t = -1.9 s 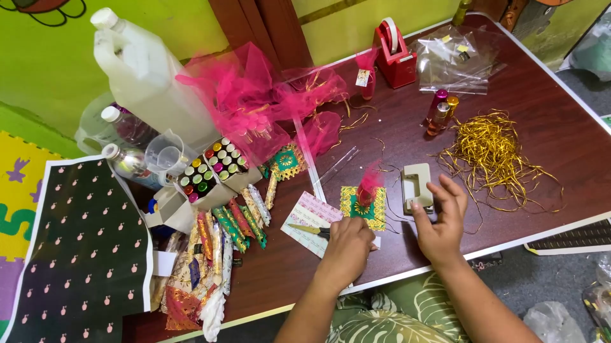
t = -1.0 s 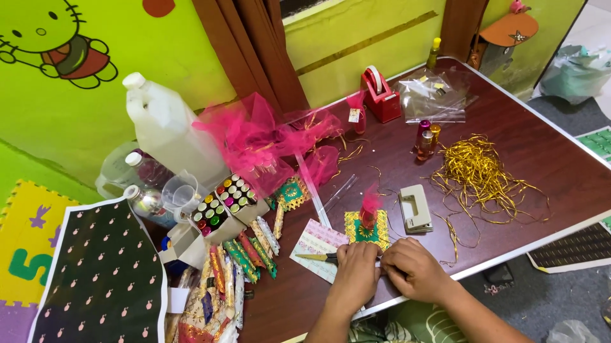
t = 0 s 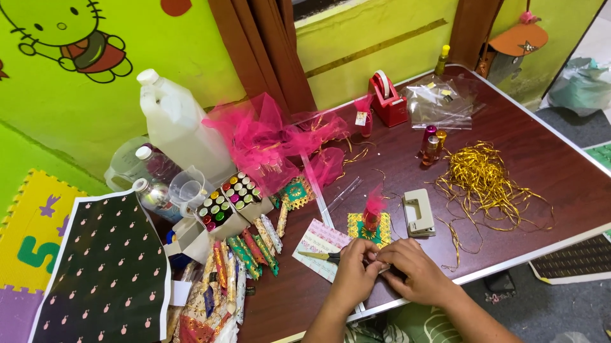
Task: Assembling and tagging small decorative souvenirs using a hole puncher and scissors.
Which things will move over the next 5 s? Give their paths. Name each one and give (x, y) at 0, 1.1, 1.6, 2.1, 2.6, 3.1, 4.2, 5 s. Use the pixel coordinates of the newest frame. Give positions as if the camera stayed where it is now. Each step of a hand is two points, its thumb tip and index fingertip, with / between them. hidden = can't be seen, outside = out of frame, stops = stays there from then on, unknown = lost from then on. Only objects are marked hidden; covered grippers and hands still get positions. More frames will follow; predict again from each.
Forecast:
small white paper tag: (381, 266) (432, 238) (414, 254) (408, 261) (407, 262) (405, 262) (399, 262) hidden
short piece of gold string: hidden (401, 241) (394, 240) (390, 248) (390, 251) (392, 250) (393, 259) (399, 261)
left hand: (382, 263)/(377, 252) (390, 265)/(392, 247) (378, 248)/(377, 243) (383, 254)/(370, 231) (382, 253)/(369, 231) (383, 253)/(372, 231) (388, 260)/(384, 239) (397, 265)/(398, 255)
right hand: (382, 273)/(377, 260) (428, 247)/(437, 236) (421, 253)/(416, 252) (409, 265)/(413, 254) (409, 267)/(412, 255) (408, 267)/(411, 255) (405, 269)/(406, 254) (402, 268)/(401, 255)

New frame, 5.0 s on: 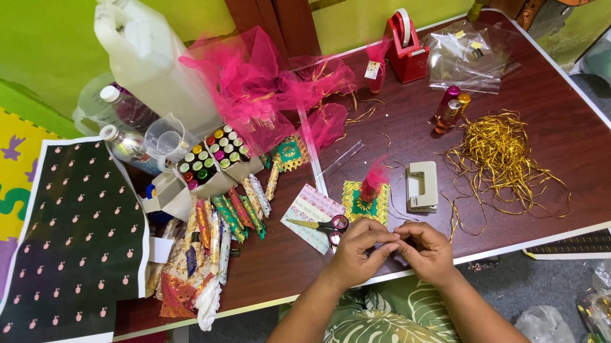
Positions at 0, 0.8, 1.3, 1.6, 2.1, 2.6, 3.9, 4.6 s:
small white paper tag: hidden (377, 203) (368, 192) (368, 189) hidden hidden hidden hidden
short piece of gold string: (395, 239) (374, 222) (372, 208) (371, 193) (374, 193) (376, 193) (384, 187) (378, 193)
left hand: (394, 245)/(396, 236) (363, 235)/(367, 236) (364, 231)/(367, 228) (352, 212)/(352, 207) (362, 212)/(360, 203) (370, 204)/(373, 201) (371, 197)/(374, 192) (372, 199)/(374, 196)
right hand: (396, 244)/(398, 232) (381, 212)/(385, 198) (376, 196)/(382, 193) (391, 183)/(392, 186) (387, 188)/(387, 176) (389, 190)/(386, 181) (394, 197)/(392, 186) (386, 200)/(384, 192)

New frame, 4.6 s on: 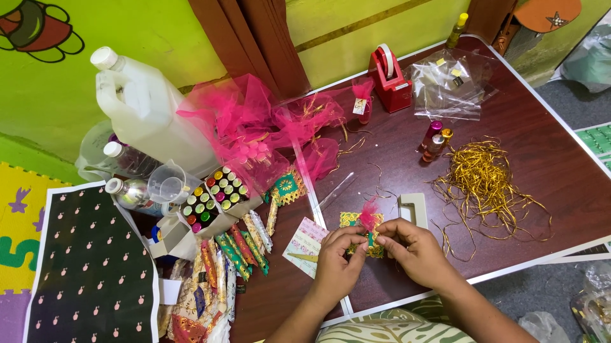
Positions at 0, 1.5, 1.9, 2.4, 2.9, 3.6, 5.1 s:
left hand: (366, 245)/(368, 241) (363, 248)/(365, 239) (364, 256)/(373, 246) (363, 243)/(368, 238) (367, 231)/(369, 227) stops
right hand: (379, 241)/(377, 232) (387, 230)/(386, 229) (385, 229)/(383, 229) (384, 232)/(382, 229) (382, 232)/(380, 229) (379, 232)/(375, 228) (372, 229)/(369, 224)

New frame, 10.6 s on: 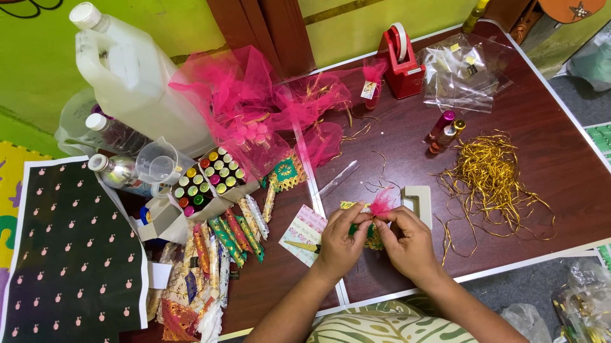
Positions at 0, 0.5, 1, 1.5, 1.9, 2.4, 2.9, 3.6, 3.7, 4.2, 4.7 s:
left hand: (367, 221)/(364, 203) (368, 221)/(363, 200) (367, 221)/(365, 202) (369, 222)/(366, 202) (367, 222)/(366, 205) (366, 222)/(368, 209) (366, 220)/(366, 207) (368, 220)/(366, 210) stops
right hand: (377, 220)/(376, 216) (378, 217)/(376, 216) (379, 218)/(378, 216) (382, 221)/(375, 219) (385, 224)/(381, 220) (386, 220)/(377, 213) (381, 223)/(378, 219) (379, 222)/(377, 220) (380, 222)/(377, 220) (386, 221)/(383, 223) (393, 214)/(388, 222)

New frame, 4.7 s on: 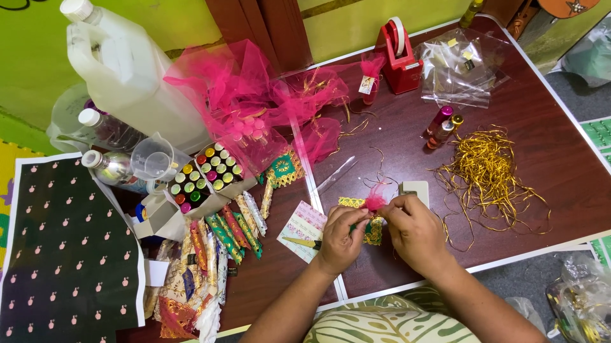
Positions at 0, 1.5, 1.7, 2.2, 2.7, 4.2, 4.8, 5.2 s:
right hand: (391, 210)/(386, 218) (379, 216)/(382, 218) stops

